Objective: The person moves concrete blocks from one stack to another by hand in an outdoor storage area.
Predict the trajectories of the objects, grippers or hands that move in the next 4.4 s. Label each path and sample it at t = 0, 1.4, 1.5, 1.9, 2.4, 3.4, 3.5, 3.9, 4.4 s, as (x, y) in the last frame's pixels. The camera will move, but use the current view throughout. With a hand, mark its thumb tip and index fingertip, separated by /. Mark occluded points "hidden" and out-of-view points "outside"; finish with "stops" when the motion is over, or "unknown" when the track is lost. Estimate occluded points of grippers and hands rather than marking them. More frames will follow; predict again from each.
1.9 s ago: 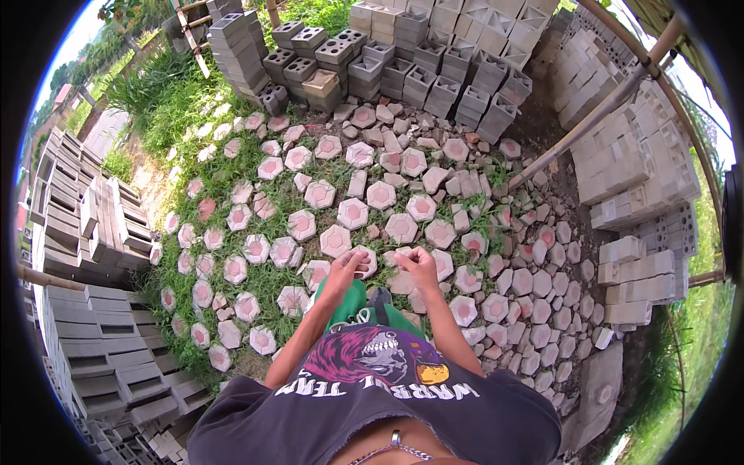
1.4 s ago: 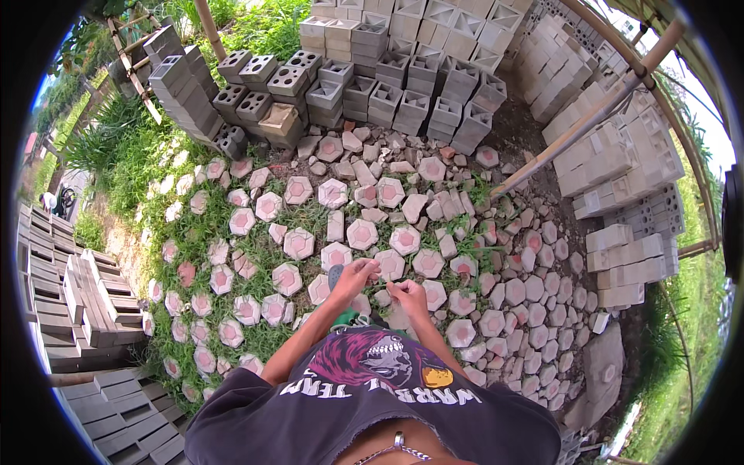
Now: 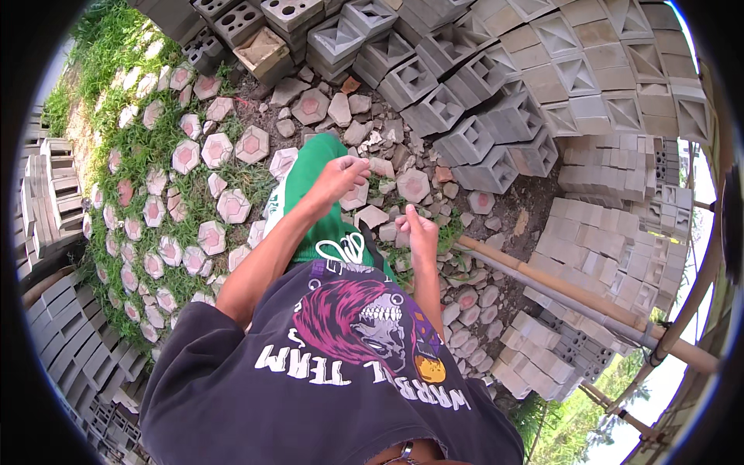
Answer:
square gray concrete ventilation block: (518, 117) (518, 117) (518, 117) (518, 117) (533, 158) (525, 172) (515, 177) (456, 167) (362, 223)
left hand: (368, 161)/(370, 168) (419, 135)/(413, 145) (437, 144)/(430, 153) (520, 153)/(507, 155) (532, 151)/(517, 149) (506, 182)/(493, 167) (494, 190)/(480, 176) (440, 207)/(420, 200) (382, 258)/(356, 264)
right hand: (412, 207)/(405, 228) (479, 182)/(474, 189) (485, 187)/(480, 193) (539, 183)/(537, 191) (538, 166)/(537, 170) (516, 202)/(515, 204) (509, 209)/(508, 209) (469, 194)/(469, 191) (397, 206)/(389, 192)

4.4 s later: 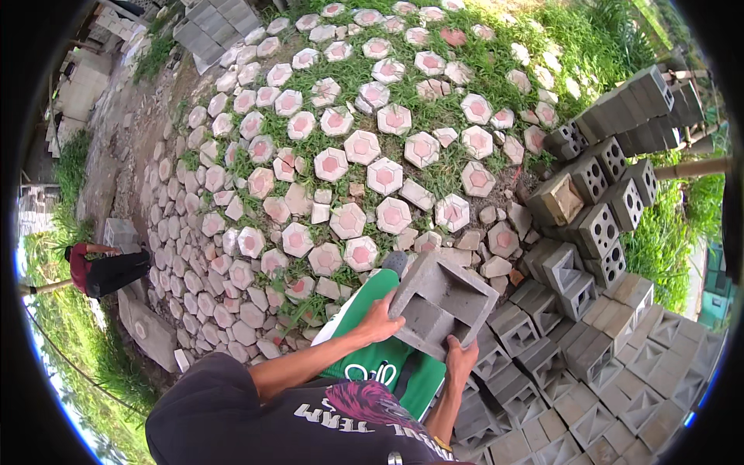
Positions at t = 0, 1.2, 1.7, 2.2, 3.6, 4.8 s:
square gray concrete ventilation block: (442, 305) (301, 45) (267, 9) (237, 8) (250, 26) (253, 30)
left hand: (402, 321)/(390, 289) (285, 69)/(279, 78) (252, 24)/(249, 35) (229, 21)/(228, 31) (244, 35)/(241, 41) (247, 32)/(247, 36)
right hand: (452, 338)/(462, 330) (330, 41)/(340, 39) (288, 4)/(300, 2) outside (261, 23)/(266, 23) (258, 28)/(262, 30)

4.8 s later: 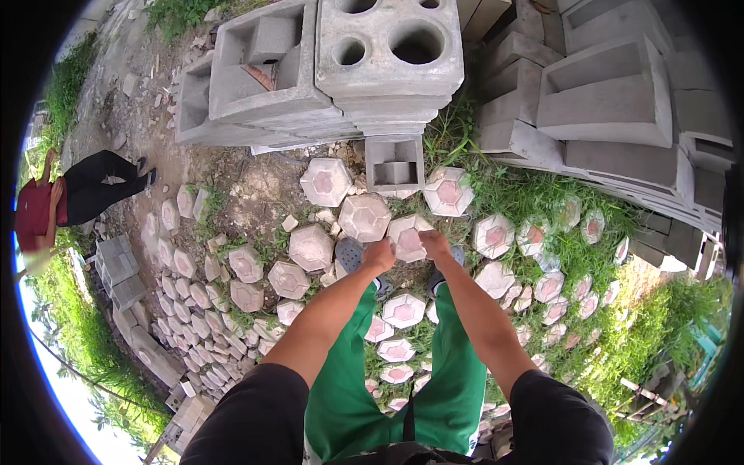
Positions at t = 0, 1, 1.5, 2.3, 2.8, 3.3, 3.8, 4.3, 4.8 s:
left hand: (395, 247)/(387, 246) (555, 429)/(543, 420) outside outside outside outside outside outside outside
right hand: (417, 234)/(421, 237) (498, 447)/(490, 448) outside outside outside outside outside outside outside

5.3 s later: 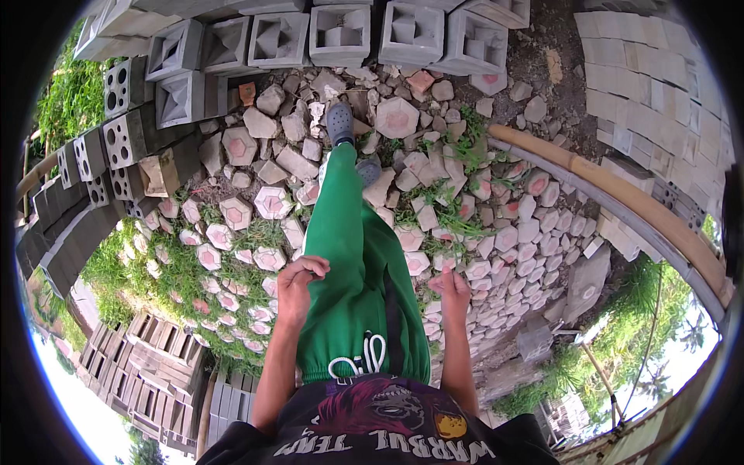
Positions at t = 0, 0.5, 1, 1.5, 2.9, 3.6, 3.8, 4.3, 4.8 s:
square gray concrete ventilation block: outside outside outside outside (401, 147) (281, 301) (263, 346) (282, 385) (305, 410)
left hand: (309, 276)/(321, 272) (345, 158)/(344, 158) outside outside (395, 181)/(377, 183) (314, 319)/(314, 319) (291, 356)/(301, 352) (303, 385)/(310, 379) (324, 409)/(330, 405)
right hand: (447, 270)/(438, 281) (445, 171)/(444, 171) outside outside (431, 135)/(419, 117) (270, 292)/(247, 278) (238, 339)/(227, 336) (259, 388)/(256, 386) (290, 413)/(284, 411)

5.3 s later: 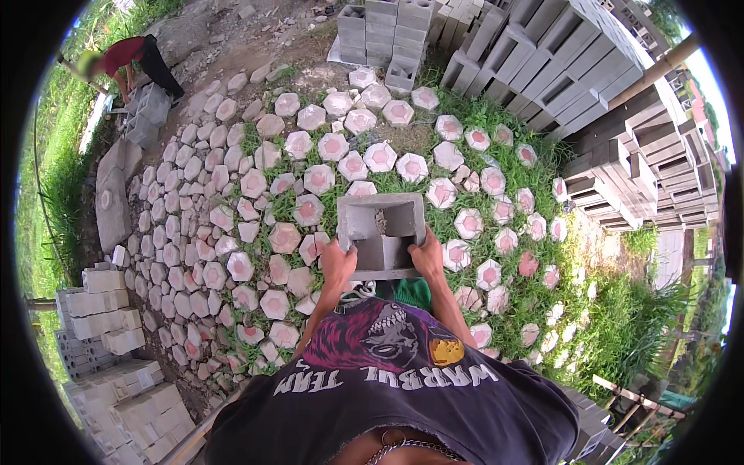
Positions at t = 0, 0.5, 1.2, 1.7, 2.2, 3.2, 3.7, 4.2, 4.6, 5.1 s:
square gray concrete ventilation block: (381, 235) (410, 154) (424, 65) (405, 42) (404, 56) (407, 70) (404, 70) (404, 70) hidden hidden
left hand: (353, 247)/(345, 244) (382, 164)/(373, 161) (401, 64)/(392, 63) (383, 47)/(376, 47) (388, 60)/(382, 62) (395, 74)/(388, 75) (388, 71)/(379, 71) (420, 61)/(406, 63) (483, 112)/(474, 117) (491, 181)/(487, 178)
right hand: (413, 247)/(421, 226) (440, 166)/(448, 152) (441, 81)/(451, 80) (423, 49)/(431, 50) (418, 61)/(424, 62) (414, 76)/(424, 79) (407, 74)/(407, 79) (423, 120)/(414, 118) (461, 147)/(455, 144) (451, 193)/(442, 188)

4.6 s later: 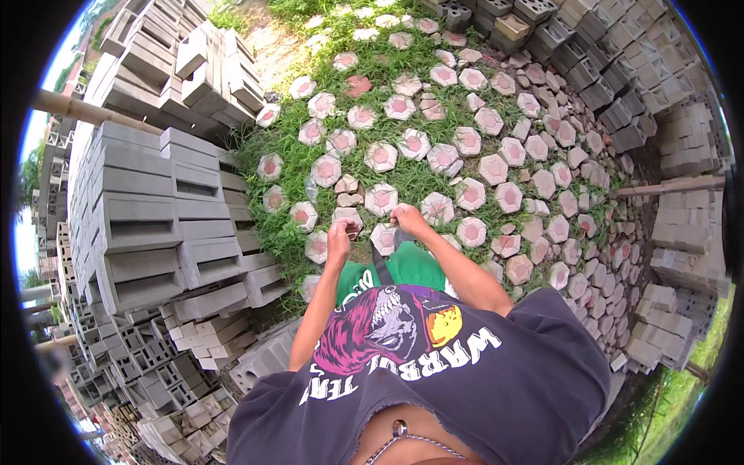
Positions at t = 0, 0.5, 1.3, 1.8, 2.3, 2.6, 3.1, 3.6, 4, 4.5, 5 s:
left hand: (342, 221)/(355, 224) (402, 155)/(405, 160) (533, 132)/(519, 123) (565, 118)/(552, 120) (613, 106)/(609, 113) (615, 113)/(608, 119) (633, 108)/(626, 114) (648, 106)/(643, 109) (652, 88)/(649, 93) (624, 87)/(624, 93) (630, 124)/(623, 122)
right hand: (393, 208)/(392, 217) (439, 179)/(440, 190) (555, 172)/(549, 174) (582, 159)/(572, 159) (627, 163)/(623, 165) (631, 147)/(626, 149) (644, 144)/(642, 145) (650, 135)/(645, 136) (658, 131)/(655, 132) (661, 138)/(660, 140) (640, 144)/(642, 151)

